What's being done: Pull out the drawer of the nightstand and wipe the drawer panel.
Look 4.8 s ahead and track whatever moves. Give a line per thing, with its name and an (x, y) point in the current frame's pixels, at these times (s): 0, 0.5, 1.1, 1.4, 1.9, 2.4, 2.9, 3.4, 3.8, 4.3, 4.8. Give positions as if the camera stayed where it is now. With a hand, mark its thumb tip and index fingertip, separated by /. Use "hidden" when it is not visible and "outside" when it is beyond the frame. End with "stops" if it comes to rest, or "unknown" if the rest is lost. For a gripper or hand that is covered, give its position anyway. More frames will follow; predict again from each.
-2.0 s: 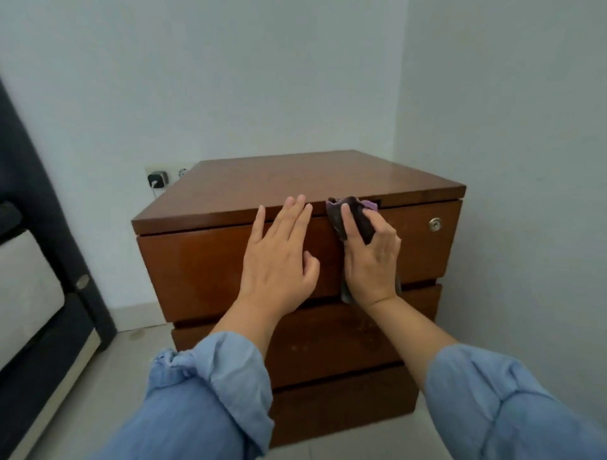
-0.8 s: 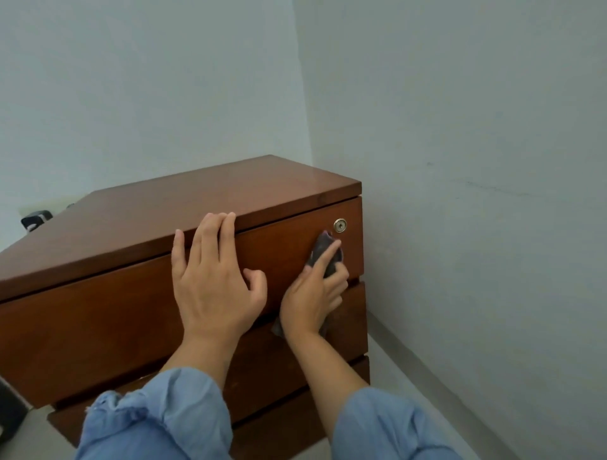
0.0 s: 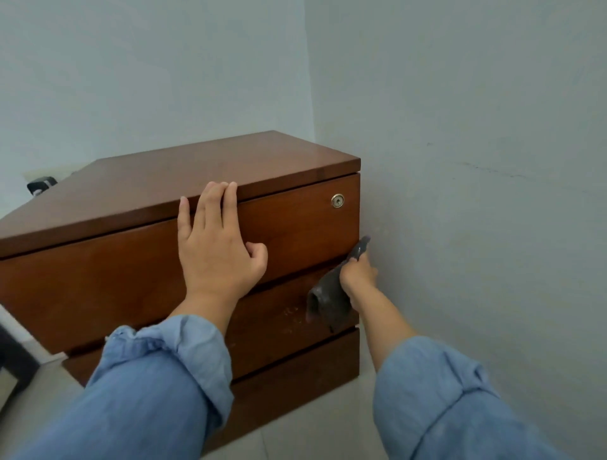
dark gray cleaning cloth: (332, 292) (352, 302) (341, 289) (339, 290) (343, 296) (344, 300) (351, 310) (348, 294) (345, 276) (321, 285) (284, 300)
brown wooden drawer: (251, 332) (251, 332) (233, 334) (241, 333) (241, 336) (238, 337) (243, 352) (243, 352) (238, 353) (247, 355) (243, 355)
left hand: (251, 241)/(229, 186) (241, 291)/(222, 241) (105, 377)/(43, 371) (129, 362)/(89, 357) (118, 339)/(77, 365) (103, 329)/(71, 360) (96, 333)/(49, 389) (105, 355)/(44, 387) (215, 348)/(199, 313) (247, 344)/(225, 304) (177, 368)/(158, 324)
right hand: (357, 258)/(368, 246) (363, 262)/(358, 261) (352, 263)/(357, 252) (358, 243)/(356, 250) (344, 263)/(349, 258) (330, 254)/(349, 256) (335, 260)/(363, 263) (345, 253)/(358, 252) (330, 288)/(347, 257) (317, 312)/(323, 267) (284, 319)/(282, 290)

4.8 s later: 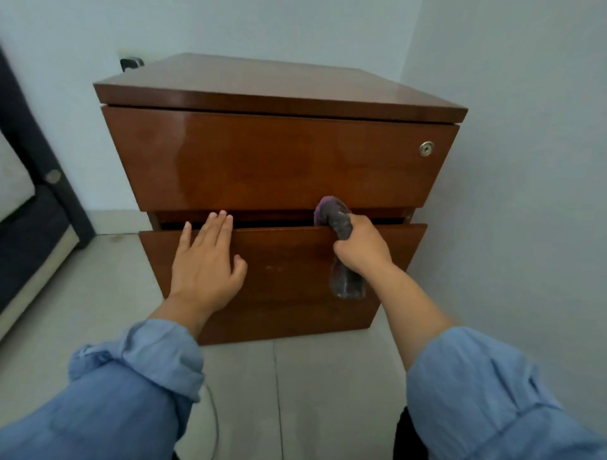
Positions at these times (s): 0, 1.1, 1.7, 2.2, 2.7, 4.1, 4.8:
dark gray cleaning cloth: (340, 228) (217, 237) (162, 259) (295, 266) (288, 258) (226, 274) (224, 277)
brown wooden drawer: (283, 267) (303, 264) (309, 261) (290, 265) (290, 254) (297, 257) (297, 257)
left hand: (240, 251)/(228, 212) (157, 264)/(163, 240) (151, 281)/(162, 272) (220, 288)/(221, 234) (229, 269)/(226, 221) (150, 263)/(168, 257) (162, 270)/(173, 259)
right hand: (337, 242)/(339, 218) (218, 256)/(230, 216) (161, 248)/(154, 240) (313, 267)/(307, 226) (308, 253)/(300, 220) (228, 292)/(195, 282) (226, 297)/(193, 279)

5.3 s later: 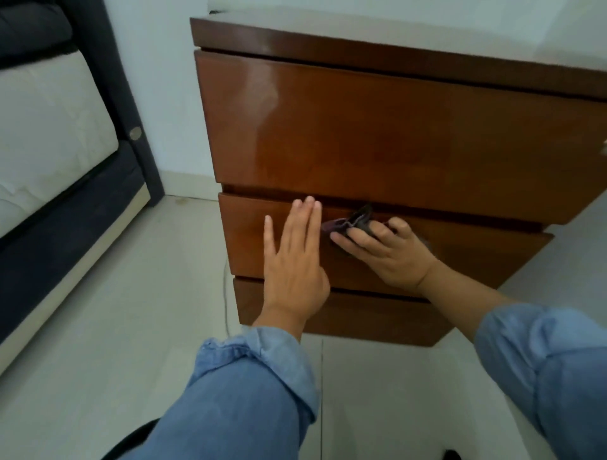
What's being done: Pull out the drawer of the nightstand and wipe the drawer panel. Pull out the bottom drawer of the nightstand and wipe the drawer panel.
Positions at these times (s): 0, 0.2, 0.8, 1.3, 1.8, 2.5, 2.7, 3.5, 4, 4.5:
dark gray cleaning cloth: (356, 223) (354, 268) (387, 252) (468, 234) (473, 281) (478, 304) (506, 315) (486, 349) (458, 349) (449, 354)
left hand: (316, 265)/(315, 203) (323, 256)/(330, 209) (354, 246)/(364, 207) (395, 248)/(415, 213) (409, 257)/(417, 214) (435, 261)/(451, 219) (435, 264)/(450, 220) (287, 303)/(288, 273) (266, 307)/(263, 286) (277, 306)/(265, 281)
right hand: (369, 243)/(339, 227) (364, 280)/(338, 267) (384, 264)/(362, 248) (477, 251)/(470, 225) (475, 300)/(458, 280) (465, 320)/(449, 304) (496, 351)/(482, 316) (485, 326)/(473, 303) (459, 327)/(469, 302) (439, 328)/(456, 305)

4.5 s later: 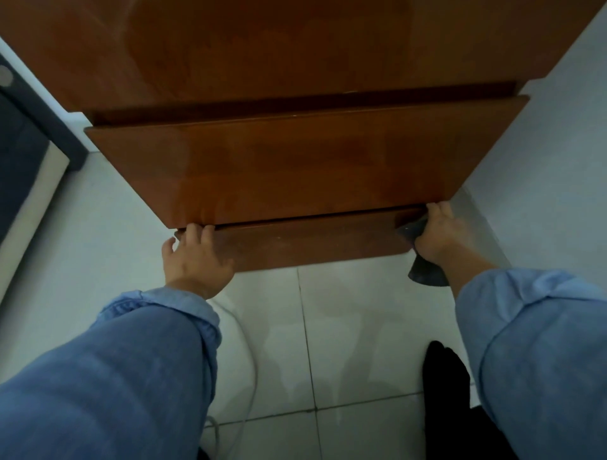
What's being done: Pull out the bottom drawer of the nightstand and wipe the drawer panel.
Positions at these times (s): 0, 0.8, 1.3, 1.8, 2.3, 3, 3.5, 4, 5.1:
dark gray cleaning cloth: (422, 258) (431, 254) (436, 225) (409, 239) (361, 265) (291, 273) (260, 277) (193, 278) (315, 263)
brown wooden drawer: (305, 242) (311, 251) (309, 250) (306, 250) (312, 252) (313, 252) (310, 252) (313, 252) (301, 243)
left hand: (231, 253)/(213, 228) (234, 239)/(211, 237) (295, 257)/(292, 223) (300, 264)/(295, 223) (249, 269)/(232, 224) (214, 269)/(190, 231) (176, 258)/(188, 243) (160, 263)/(177, 259) (263, 277)/(262, 231)
right hand: (411, 234)/(427, 207) (424, 231)/(435, 209) (459, 216)/(465, 200) (420, 233)/(418, 207) (370, 241)/(362, 211) (293, 257)/(278, 222) (268, 268)/(261, 224) (200, 279)/(177, 249) (335, 243)/(343, 223)

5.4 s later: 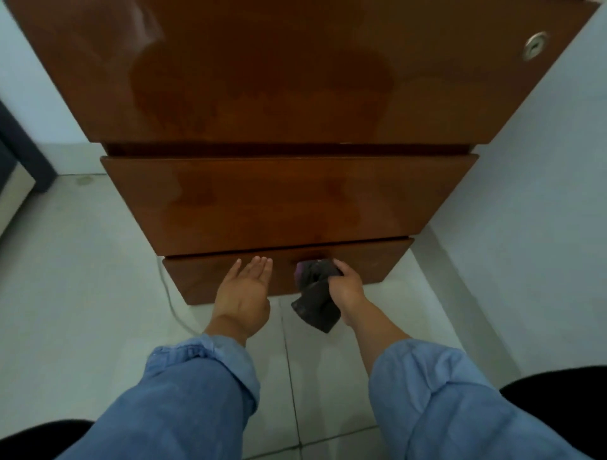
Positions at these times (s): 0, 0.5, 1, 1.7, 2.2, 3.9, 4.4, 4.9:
dark gray cleaning cloth: (316, 292) (375, 253) (334, 286) (304, 291) (280, 280) (218, 313) (202, 286) (214, 310)
left hand: (266, 290)/(272, 250) (300, 281)/(317, 240) (298, 289)/(310, 251) (263, 302)/(273, 254) (229, 295)/(233, 248) (179, 292)/(184, 258) (149, 266)/(165, 251) (171, 288)/(171, 268)
right hand: (334, 281)/(331, 262) (384, 251)/(413, 244) (346, 279)/(355, 278) (324, 284)/(328, 285) (287, 272)/(305, 268) (227, 302)/(237, 298) (219, 282)/(223, 281) (221, 302)/(230, 299)

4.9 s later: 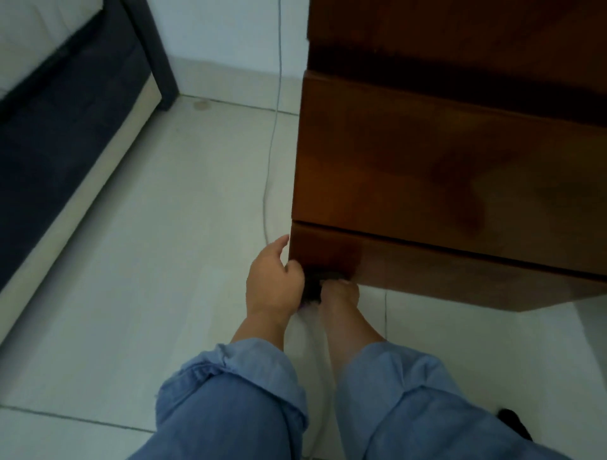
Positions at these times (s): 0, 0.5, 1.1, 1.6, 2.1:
dark gray cleaning cloth: (314, 286) (391, 349) hidden hidden hidden
left hand: (290, 259)/(290, 234) (409, 283)/(366, 289) unknown
right hand: (326, 282)/(332, 279) (402, 336)/(386, 276) unknown

